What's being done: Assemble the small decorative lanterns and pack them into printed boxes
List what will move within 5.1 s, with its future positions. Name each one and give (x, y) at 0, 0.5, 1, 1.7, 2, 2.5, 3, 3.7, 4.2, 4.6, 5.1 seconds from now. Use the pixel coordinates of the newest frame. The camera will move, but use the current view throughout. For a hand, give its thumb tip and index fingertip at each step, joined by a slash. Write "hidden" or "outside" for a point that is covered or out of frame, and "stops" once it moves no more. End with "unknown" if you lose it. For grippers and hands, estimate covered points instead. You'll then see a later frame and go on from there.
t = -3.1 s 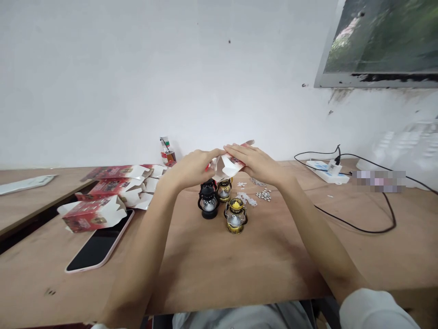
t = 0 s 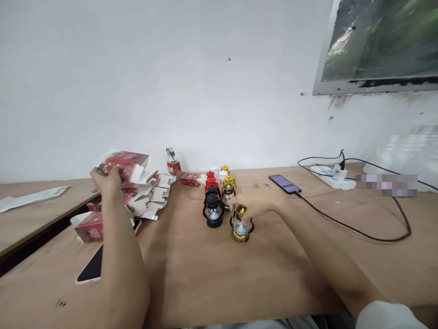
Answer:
red and white printed box: (127, 167) (171, 170) (194, 204) stops
small antique gold lantern: (241, 225) (243, 222) (234, 199) (235, 156) (229, 156) (229, 162) (225, 162) (231, 165) (231, 168) (235, 174) (241, 178)
thin wire lantern handle: hidden hidden hidden hidden hidden hidden (247, 151) (249, 152) (252, 156) (256, 163) hidden
left hand: (125, 158)/(122, 163) (172, 158)/(155, 167) unknown
right hand: (244, 224)/(231, 213) (244, 215)/(228, 214) (231, 187)/(218, 179) (251, 152)/(247, 148) (237, 169)/(236, 168) (237, 171)/(238, 174) (255, 151)/(255, 148) (251, 147)/(253, 152) (251, 146)/(261, 159) (255, 143)/(246, 157) (246, 155)/(258, 163)

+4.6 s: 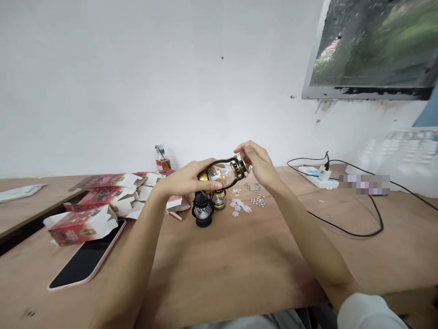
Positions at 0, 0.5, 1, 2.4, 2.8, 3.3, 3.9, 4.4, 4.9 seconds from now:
small antique gold lantern: (223, 173) (229, 176) (233, 173) (212, 166) (206, 164) (201, 165) (203, 168) (217, 173) (193, 151)
left hand: (224, 184)/(225, 169) (234, 186)/(230, 172) (236, 180)/(236, 168) (213, 175)/(205, 159) (211, 172)/(202, 160) (208, 171)/(201, 152) (200, 177)/(209, 163) (210, 176)/(223, 167) (192, 161)/(195, 141)
right hand: (245, 142)/(236, 156) (236, 153)/(247, 162) (241, 147)/(248, 157) (247, 163)/(244, 163) (246, 157)/(244, 160) (250, 175)/(252, 170) (233, 165)/(231, 166) (220, 168)/(222, 174) (233, 170)/(233, 171)

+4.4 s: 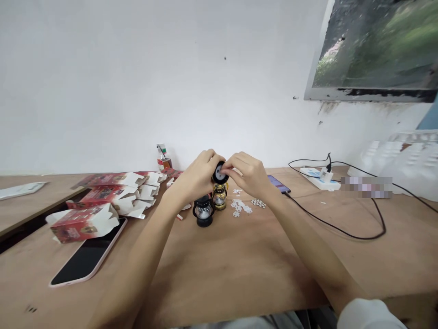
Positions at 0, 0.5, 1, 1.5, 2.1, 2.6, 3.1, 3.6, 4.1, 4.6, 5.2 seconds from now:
small antique gold lantern: (219, 173) (195, 150) (210, 161) (213, 169) (215, 174) (214, 173) (213, 172) (213, 172) (212, 169) (189, 156) (209, 170)
left hand: (211, 175)/(225, 167) (194, 160)/(197, 140) (209, 171)/(212, 154) (216, 181)/(219, 165) (216, 184)/(221, 169) (217, 184)/(221, 169) (219, 184)/(221, 169) (218, 184)/(220, 170) (214, 180)/(215, 164) (194, 168)/(193, 152) (209, 181)/(214, 166)
right hand: (222, 168)/(224, 174) (234, 169)/(234, 171) (236, 159)/(234, 159) (223, 171)/(221, 173) (223, 173)/(218, 176) (225, 173)/(217, 175) (224, 173)/(217, 176) (225, 172)/(221, 177) (225, 168)/(224, 173) (238, 196)/(239, 196) (236, 183)/(239, 185)

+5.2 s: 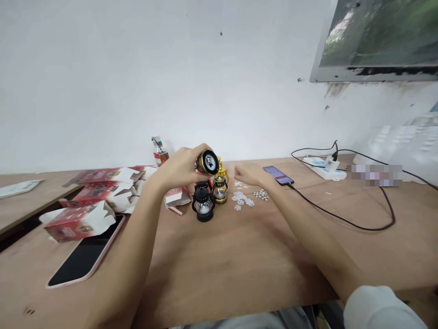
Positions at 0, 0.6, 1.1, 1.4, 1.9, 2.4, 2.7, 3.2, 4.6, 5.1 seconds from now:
small antique gold lantern: (207, 163) (217, 169) (218, 173) (221, 174) (225, 208) (233, 224) (229, 222) (231, 223) (234, 203) (228, 203)
left hand: (208, 174)/(213, 158) (220, 182)/(223, 166) (221, 185)/(222, 170) (223, 186)/(225, 171) (241, 215)/(235, 209) (246, 233)/(242, 225) (242, 230)/(242, 225) (246, 228)/(242, 225) (261, 229)/(263, 223) unknown
right hand: (237, 175)/(241, 178) (230, 165)/(227, 170) (229, 170)/(228, 174) (229, 171)/(229, 175) (245, 203)/(249, 208) (247, 220)/(253, 222) (246, 218)/(248, 220) (244, 218)/(248, 218) (279, 180)/(279, 188) unknown

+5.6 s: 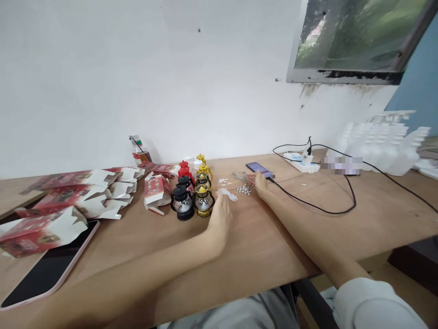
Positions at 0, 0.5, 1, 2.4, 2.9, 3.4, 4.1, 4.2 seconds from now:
left hand: (230, 219)/(239, 215) (225, 230)/(231, 228) stops
right hand: (253, 169)/(244, 176) (250, 175)/(246, 179) (236, 189)/(238, 186) (239, 190)/(239, 190) stops

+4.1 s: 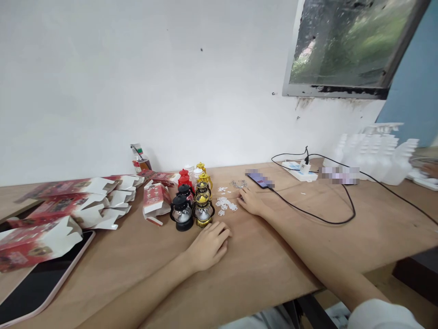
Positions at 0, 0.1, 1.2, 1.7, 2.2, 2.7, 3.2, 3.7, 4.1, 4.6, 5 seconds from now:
small antique gold lantern: (203, 211) (203, 211) (203, 211) (205, 213) (208, 215) (215, 213) (210, 223) (209, 232) stops
left hand: (225, 242)/(231, 242) (225, 242)/(230, 242) (226, 244)/(228, 242) (220, 206)/(233, 193) (208, 211)/(222, 200) (213, 203)/(215, 203) (215, 235)/(203, 226) (211, 240)/(212, 223) (214, 239)/(210, 223) (216, 239)/(212, 221) (217, 240)/(213, 221)
right hand: (239, 198)/(239, 199) (239, 197)/(239, 199) (238, 198)/(239, 198) (240, 192)/(240, 193) (242, 190)/(243, 193) (244, 189)/(245, 190) (239, 193)/(240, 195) (222, 225)/(214, 226) (219, 229)/(214, 233) (243, 197)/(243, 200) (245, 201)/(243, 203)

